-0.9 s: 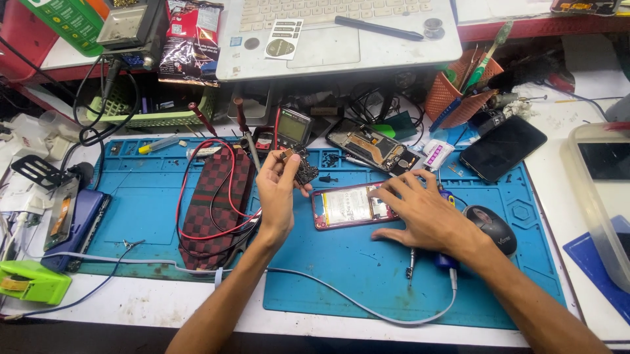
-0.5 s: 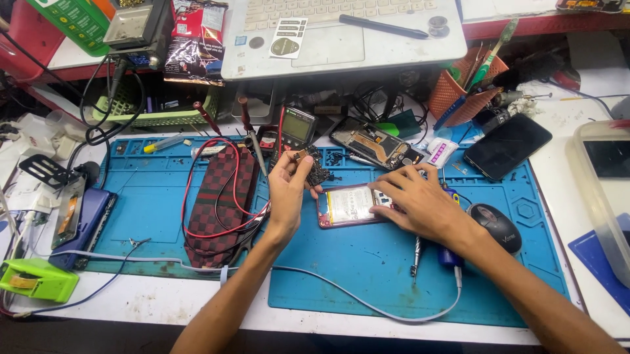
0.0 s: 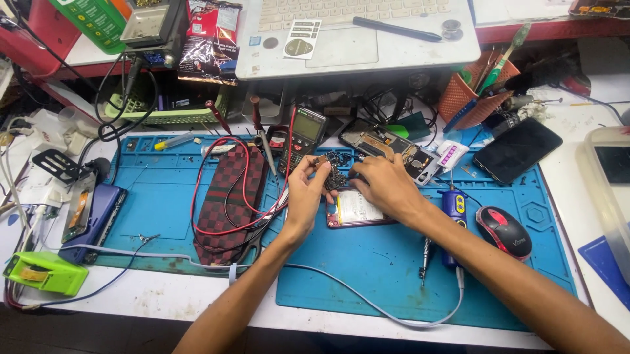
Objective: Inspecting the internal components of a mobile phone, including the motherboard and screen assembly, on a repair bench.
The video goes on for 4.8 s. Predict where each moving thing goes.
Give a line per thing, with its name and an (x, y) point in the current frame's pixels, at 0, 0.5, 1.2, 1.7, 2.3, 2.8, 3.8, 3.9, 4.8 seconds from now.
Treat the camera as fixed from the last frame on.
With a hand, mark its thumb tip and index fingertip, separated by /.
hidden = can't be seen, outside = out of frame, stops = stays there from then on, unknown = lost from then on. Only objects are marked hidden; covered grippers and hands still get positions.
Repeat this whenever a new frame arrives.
small black phone motherboard: (330, 175) (343, 181) (368, 195) (370, 197) (368, 200) (371, 201) stops
left hand: (329, 163)/(331, 164) (341, 176)/(343, 172) (365, 196)/(369, 185) (369, 198)/(370, 187) (372, 201)/(370, 192) (375, 204)/(373, 198) (370, 197)/(377, 186) (370, 198)/(377, 186) (374, 198)/(376, 192)
right hand: (355, 181)/(352, 175) (376, 193)/(378, 189) (383, 196)/(379, 190) (381, 198)/(382, 188) (377, 204)/(376, 193) (381, 197)/(375, 194) (383, 196)/(383, 201) (383, 198)/(384, 201) (381, 196)/(387, 203)

